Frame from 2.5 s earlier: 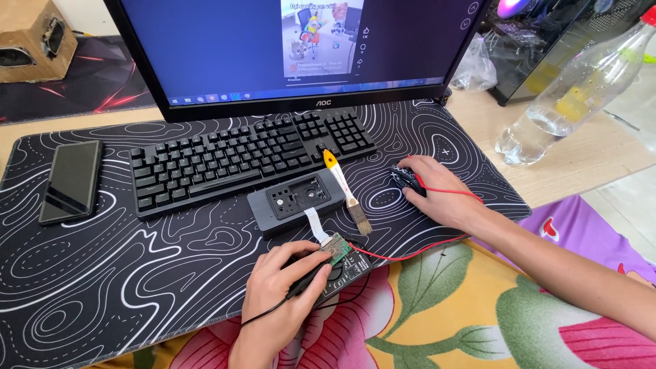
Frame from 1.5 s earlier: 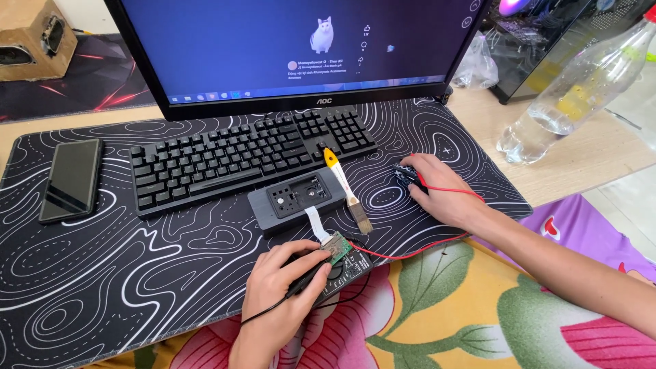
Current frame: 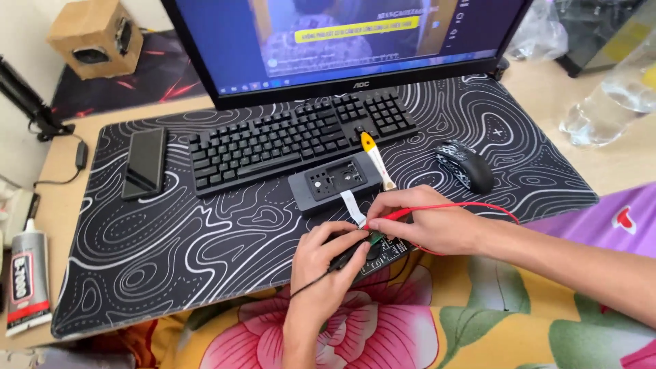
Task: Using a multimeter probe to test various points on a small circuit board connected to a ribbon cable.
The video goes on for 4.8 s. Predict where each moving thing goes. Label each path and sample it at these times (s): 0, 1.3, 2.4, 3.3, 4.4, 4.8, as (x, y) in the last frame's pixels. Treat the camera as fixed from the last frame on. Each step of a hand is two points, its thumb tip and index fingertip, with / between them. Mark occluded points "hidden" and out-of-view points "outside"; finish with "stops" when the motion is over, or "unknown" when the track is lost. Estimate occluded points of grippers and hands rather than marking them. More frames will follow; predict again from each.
black multimeter probe: (344, 257) (346, 260) (344, 258) (346, 261) (330, 249) (332, 249)
left hand: (366, 245)/(370, 239) (367, 247)/(371, 238) (365, 247)/(369, 238) (366, 248)/(368, 239) (353, 241)/(358, 234) (354, 240)/(360, 234)

